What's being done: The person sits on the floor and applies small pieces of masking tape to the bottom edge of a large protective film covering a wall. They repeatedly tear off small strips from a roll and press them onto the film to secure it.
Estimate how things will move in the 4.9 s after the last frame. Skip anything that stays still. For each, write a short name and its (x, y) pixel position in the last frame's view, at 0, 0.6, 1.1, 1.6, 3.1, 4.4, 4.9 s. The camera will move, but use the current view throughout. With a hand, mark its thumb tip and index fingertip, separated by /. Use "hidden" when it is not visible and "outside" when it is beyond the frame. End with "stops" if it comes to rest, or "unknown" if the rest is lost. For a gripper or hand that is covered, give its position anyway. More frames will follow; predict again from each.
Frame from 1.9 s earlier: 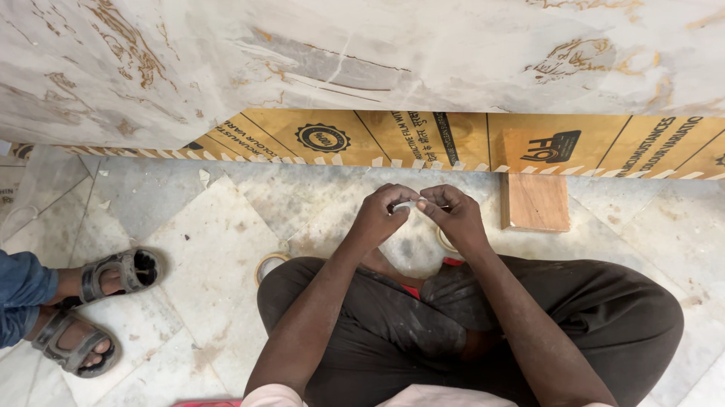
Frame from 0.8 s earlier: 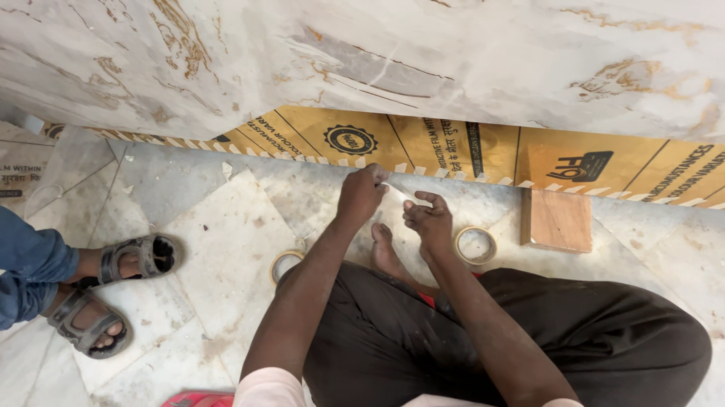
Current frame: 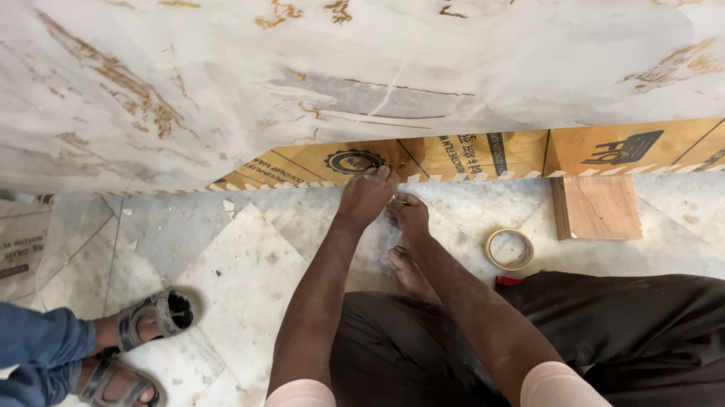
small strip of masking tape: (393, 197) hidden hidden hidden (388, 187) stops
left hand: (385, 189)/(385, 184) (386, 189)/(387, 188) (386, 188)/(386, 189) (385, 187)/(385, 189) (386, 189)/(368, 198) (399, 177)/(390, 197) (390, 186)/(397, 188)
right hand: (389, 201)/(392, 199) (395, 199)/(391, 198) (395, 197)/(390, 196) (395, 196)/(390, 196) (391, 189)/(392, 195) (399, 190)/(397, 191) (402, 191)/(399, 194)

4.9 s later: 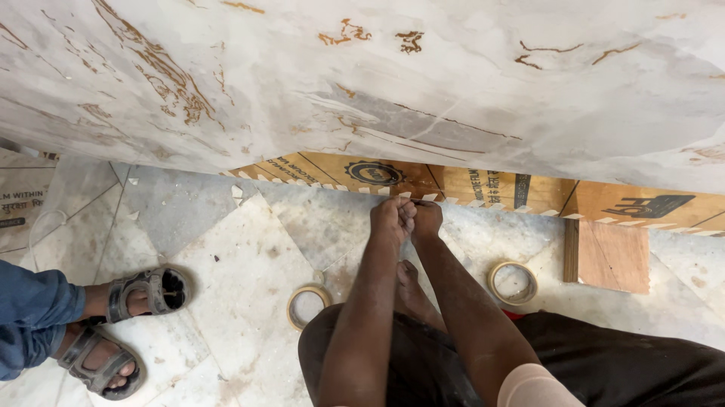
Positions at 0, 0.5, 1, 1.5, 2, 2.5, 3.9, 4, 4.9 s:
left hand: (401, 197)/(407, 200) (403, 203)/(406, 198) (406, 202)/(405, 196) (410, 203)/(408, 192) (412, 199)/(408, 186) (410, 196)/(407, 188) (367, 202)/(348, 196) (370, 206)/(353, 203) (422, 202)/(382, 193)
right hand: (411, 204)/(408, 205) (412, 200)/(410, 204) (415, 198)/(414, 199) (419, 199)/(419, 197) (423, 198)/(427, 193) (426, 193)/(427, 193) (400, 241)/(397, 235) (402, 234)/(394, 235) (403, 239)/(401, 235)

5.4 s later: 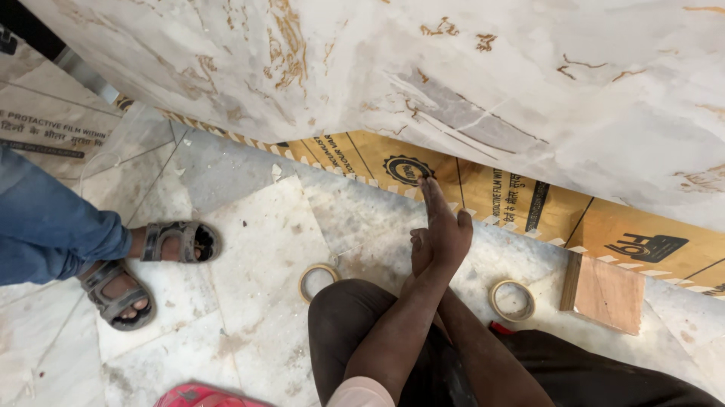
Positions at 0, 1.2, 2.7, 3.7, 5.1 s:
left hand: (462, 212)/(426, 183) (439, 215)/(429, 231) (421, 205)/(419, 214) (443, 219)/(447, 218) (502, 233)/(487, 250)
right hand: (416, 240)/(415, 235) (443, 216)/(448, 232) (434, 209)/(428, 216) (449, 227)/(446, 229) (511, 236)/(517, 258)

